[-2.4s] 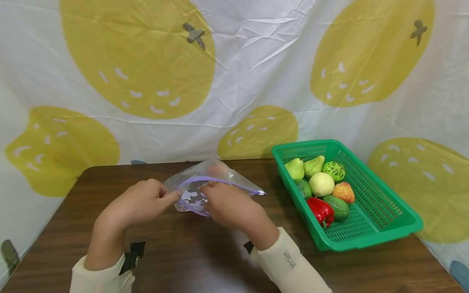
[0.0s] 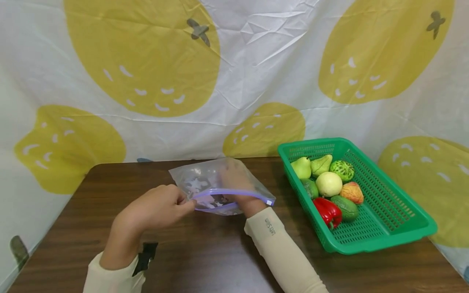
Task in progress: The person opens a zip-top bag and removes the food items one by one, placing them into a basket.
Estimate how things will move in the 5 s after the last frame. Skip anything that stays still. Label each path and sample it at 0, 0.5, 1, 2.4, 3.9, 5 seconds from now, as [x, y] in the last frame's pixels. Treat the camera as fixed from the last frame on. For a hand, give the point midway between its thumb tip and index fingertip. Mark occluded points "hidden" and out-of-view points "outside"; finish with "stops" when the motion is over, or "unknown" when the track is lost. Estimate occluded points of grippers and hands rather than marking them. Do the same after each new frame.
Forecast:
red and yellow apple-like fruit: hidden hidden [216, 187] [209, 194] [235, 176] [312, 153]
left hand: [184, 203] [184, 202] [179, 199] [174, 196] [168, 194] [169, 195]
right hand: [220, 176] [220, 185] [213, 183] [205, 190] [229, 176] [305, 157]

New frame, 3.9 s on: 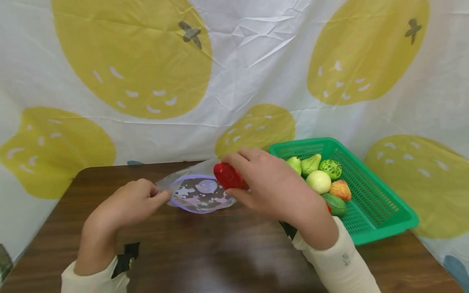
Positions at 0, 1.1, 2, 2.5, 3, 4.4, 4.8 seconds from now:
red and yellow apple-like fruit: [229, 176] [303, 153] [338, 168] [342, 182] hidden hidden [353, 212]
right hand: [223, 176] [296, 156] [331, 166] [331, 171] unknown

